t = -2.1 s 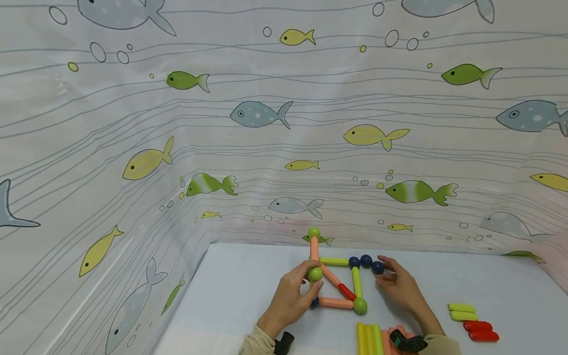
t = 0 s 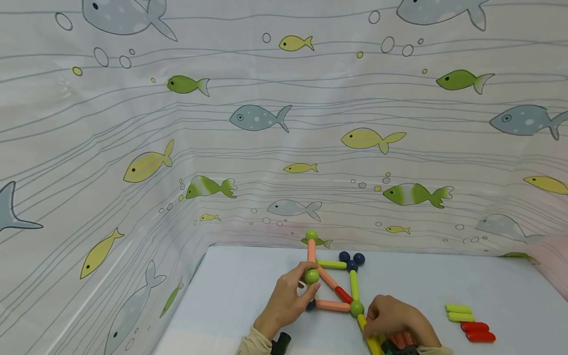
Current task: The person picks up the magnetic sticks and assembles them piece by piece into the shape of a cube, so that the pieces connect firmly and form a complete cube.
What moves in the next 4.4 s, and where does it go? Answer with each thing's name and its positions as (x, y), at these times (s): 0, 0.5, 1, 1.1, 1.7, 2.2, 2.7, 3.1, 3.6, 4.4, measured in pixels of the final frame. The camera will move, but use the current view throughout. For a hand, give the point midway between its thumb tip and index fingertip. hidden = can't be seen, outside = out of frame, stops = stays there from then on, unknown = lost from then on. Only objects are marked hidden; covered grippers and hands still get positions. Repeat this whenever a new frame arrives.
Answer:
dark blue magnetic ball: (359, 259) (359, 259) (359, 259) (359, 259) (359, 259) (359, 259) (359, 259) (363, 265) (371, 260) (354, 270)
long yellow magnetic stick: (368, 335) (376, 330) (377, 302) (371, 282) (335, 274) stops
right hand: (364, 335) (363, 323) (371, 291) (370, 277) (340, 272) (345, 267) (362, 256) (358, 269) (363, 265) (346, 274)

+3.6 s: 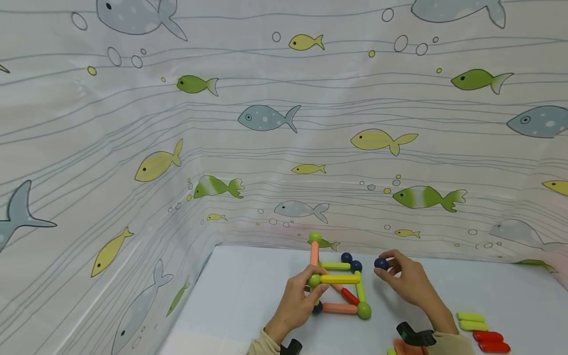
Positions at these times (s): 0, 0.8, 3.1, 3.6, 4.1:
dark blue magnetic ball: (381, 264) (363, 275) (366, 280) stops
right hand: (372, 269) (354, 278) (343, 341) outside unknown

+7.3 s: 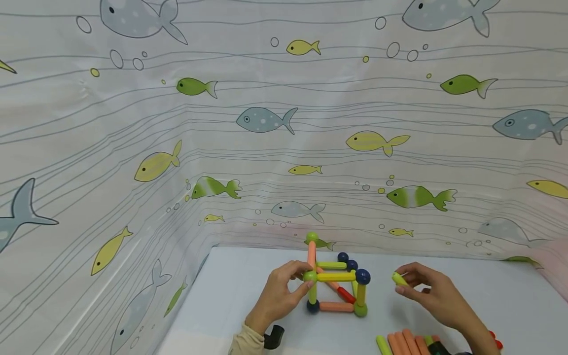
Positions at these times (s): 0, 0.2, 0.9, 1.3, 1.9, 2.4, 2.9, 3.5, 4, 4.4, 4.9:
short lime green magnetic stick: (401, 281) (375, 291) (326, 291) (325, 287) stops
long lime green magnetic stick: (383, 345) (383, 345) hidden hidden hidden (386, 353) (364, 330) (342, 305) (341, 301) (339, 297) (338, 296)
right hand: (392, 284) (368, 294) (321, 291) (322, 289) (334, 309) (373, 345) (346, 325) (327, 304) (327, 298) (324, 295) (324, 293)

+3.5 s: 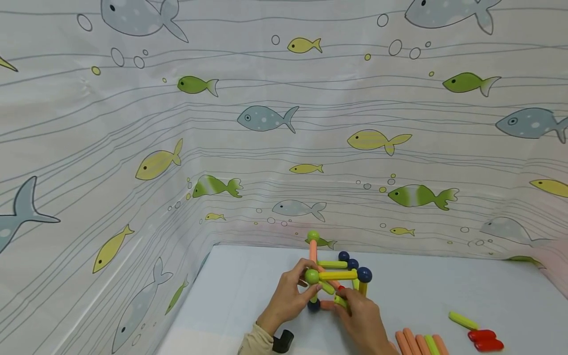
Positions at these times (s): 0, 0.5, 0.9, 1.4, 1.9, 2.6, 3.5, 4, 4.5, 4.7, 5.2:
dark blue magnetic ball: (364, 274) (364, 274) (364, 274) (364, 274) (364, 274) (362, 275) (357, 301) (320, 292) stops
dark blue magnetic ball: (343, 256) (343, 256) (343, 256) (343, 256) (343, 256) (343, 256) (343, 256) (343, 256) (343, 256) (375, 263) (352, 259)
long yellow magnetic stick: (338, 275) (338, 275) (338, 275) (338, 275) (338, 275) (337, 276) (331, 286) (315, 268) (312, 261) stops
long yellow magnetic stick: (363, 289) (363, 289) (363, 289) (363, 289) (363, 289) (362, 293) (354, 320) (318, 309) hidden hidden hidden
long lime green magnetic stick: (343, 304) (342, 299) (340, 296) (339, 295) (339, 295) (345, 297) (336, 312) hidden hidden hidden hidden
left hand: (317, 279) (317, 279) (317, 279) (317, 279) (316, 280) (310, 277) (306, 304) (300, 278) (321, 274) (327, 285) (324, 300)
right hand: (328, 303) (328, 297) (325, 293) (325, 292) (325, 292) (367, 308) (350, 336) (321, 337) (373, 264) (365, 268) (368, 266)

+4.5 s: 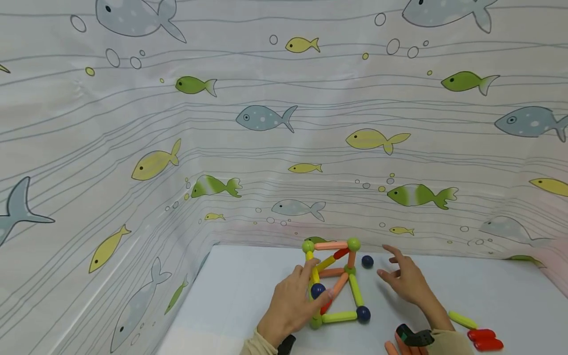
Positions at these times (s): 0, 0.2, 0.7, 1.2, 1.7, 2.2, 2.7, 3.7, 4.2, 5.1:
dark blue magnetic ball: (318, 291) (318, 291) (317, 293) (316, 292) (313, 289) (307, 283) stops
dark blue magnetic ball: (367, 261) (372, 264) (349, 259) (349, 259) (349, 259) (349, 259) (349, 259) (349, 259) (344, 261) (361, 286)
long pink magnetic stick: (391, 348) (391, 348) (391, 343) (390, 339) (390, 334) (367, 277) (334, 283) stops
left hand: (320, 274) (325, 285) (322, 299) (320, 299) (317, 296) (314, 285) (316, 285) stops
right hand: (372, 263) (364, 268) (367, 266) (376, 336) (374, 317) (370, 274) (341, 280) (357, 259) (348, 268) (355, 283)

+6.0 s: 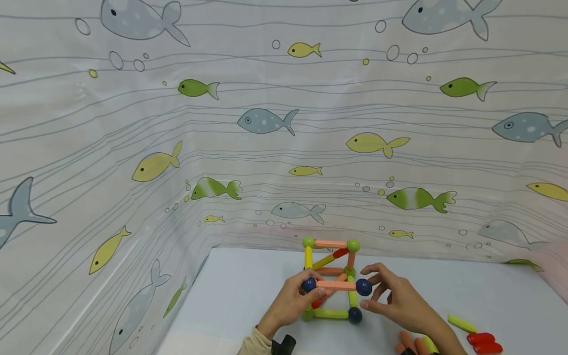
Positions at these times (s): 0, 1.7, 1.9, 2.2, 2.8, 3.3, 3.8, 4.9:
long pink magnetic stick: (407, 340) hidden (380, 340) (366, 314) (360, 303) stops
right hand: (357, 290) (390, 353) (376, 345) (359, 308) (354, 299) (349, 311) (349, 315) (451, 321)

